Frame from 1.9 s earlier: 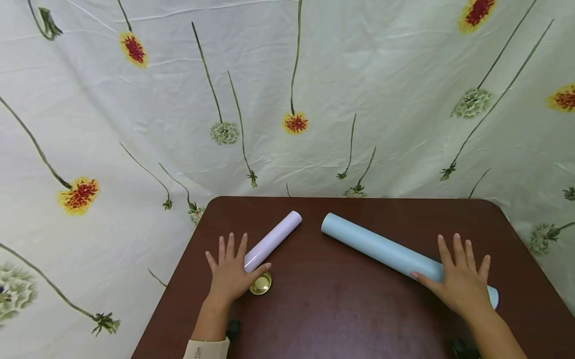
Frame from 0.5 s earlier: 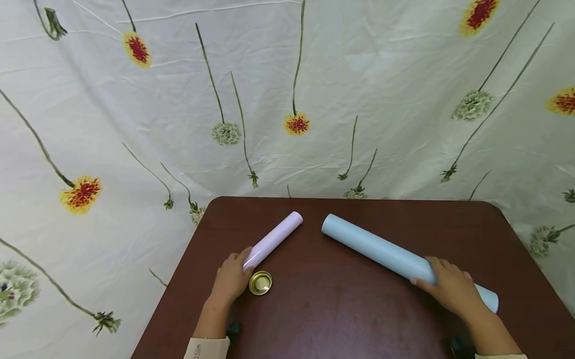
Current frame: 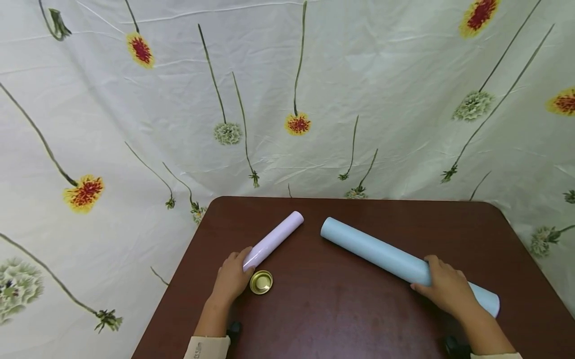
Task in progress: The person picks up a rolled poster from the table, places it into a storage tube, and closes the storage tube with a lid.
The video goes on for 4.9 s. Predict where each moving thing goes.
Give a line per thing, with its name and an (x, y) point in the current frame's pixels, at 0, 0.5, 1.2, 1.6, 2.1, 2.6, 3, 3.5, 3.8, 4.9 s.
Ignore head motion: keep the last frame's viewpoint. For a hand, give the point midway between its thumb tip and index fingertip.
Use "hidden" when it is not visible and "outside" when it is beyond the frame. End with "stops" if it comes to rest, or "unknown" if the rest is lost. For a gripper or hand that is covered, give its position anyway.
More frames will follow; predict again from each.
lavender rolled poster: (270, 243) (271, 244) (275, 246) (280, 249) (285, 251) (288, 254) (289, 256) (288, 258) (288, 258) (283, 256)
light blue storage tube: (403, 265) (411, 266) (413, 264) (415, 262) (416, 265) (416, 265) (417, 268) stops
left hand: (240, 256) (240, 257) (241, 260) (246, 262) (249, 264) (252, 266) (252, 267) (252, 266) (251, 265) (242, 262)
right hand: (407, 271) (413, 271) (415, 270) (417, 268) (419, 272) (420, 271) (420, 273) stops

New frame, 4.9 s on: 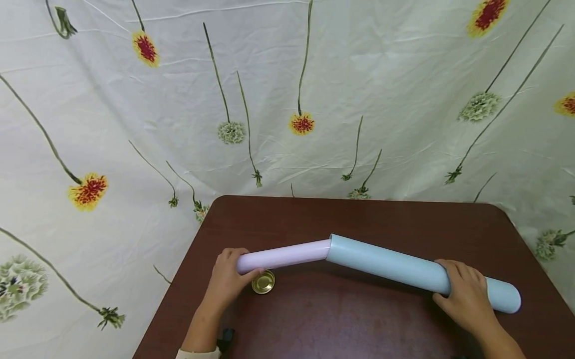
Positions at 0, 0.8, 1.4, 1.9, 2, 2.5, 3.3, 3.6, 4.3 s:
light blue storage tube: (418, 272) (415, 273) (412, 272) (409, 273) (409, 273) (407, 273) (404, 274) stops
left hand: (245, 261) (236, 250) (233, 248) (236, 248) (236, 247) (239, 248) (242, 247) (244, 247) (247, 248)
right hand: (422, 277) (419, 278) (416, 276) (415, 276) (414, 277) (412, 277) (409, 277) stops

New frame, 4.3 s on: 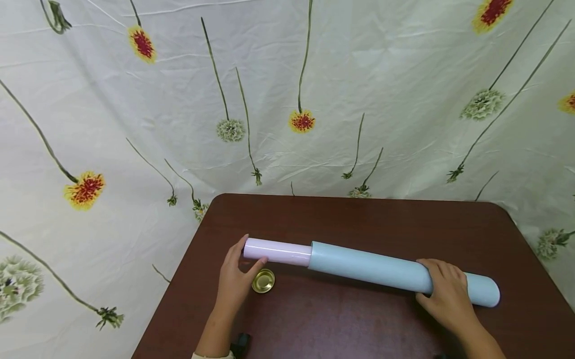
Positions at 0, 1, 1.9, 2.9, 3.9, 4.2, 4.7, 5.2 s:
light blue storage tube: (401, 273) (399, 274) (395, 274) (391, 273) (388, 273) stops
left hand: (247, 247) (247, 245) (251, 246) (254, 246) (259, 248) (261, 249) (264, 250) (266, 251)
right hand: (406, 276) (405, 276) (402, 277) (397, 276) (394, 276) stops

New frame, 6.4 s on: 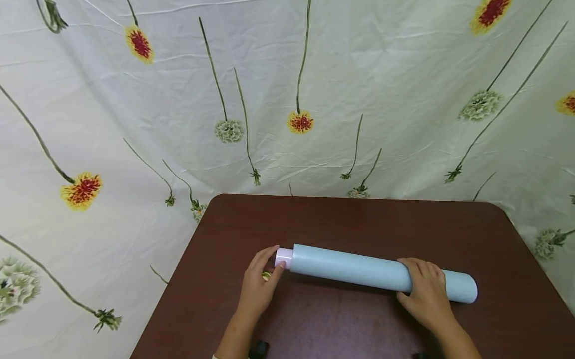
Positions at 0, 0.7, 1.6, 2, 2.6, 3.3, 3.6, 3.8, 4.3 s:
light blue storage tube: (382, 273) hidden (378, 275) (378, 275) (385, 274) (394, 275) stops
left hand: (272, 255) (276, 256) (285, 261) (287, 263) (268, 261) (259, 282) (256, 281) (258, 279) (265, 269)

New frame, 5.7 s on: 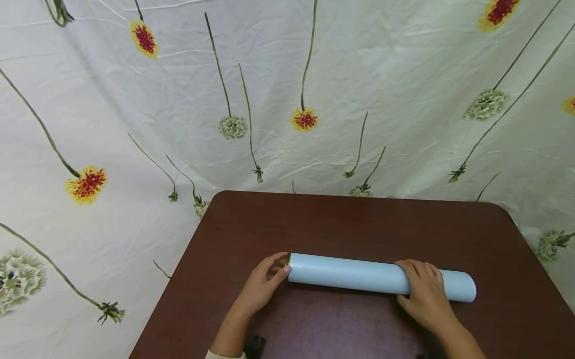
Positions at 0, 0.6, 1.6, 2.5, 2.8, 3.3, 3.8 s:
light blue storage tube: (381, 277) (372, 280) (367, 278) (361, 273) (351, 266) (346, 264) (347, 265)
left hand: (278, 259) (275, 259) (280, 257) (271, 250) (266, 247) (262, 248) (262, 252)
right hand: (386, 279) (378, 282) (371, 280) (372, 274) (383, 268) (405, 264) (406, 266)

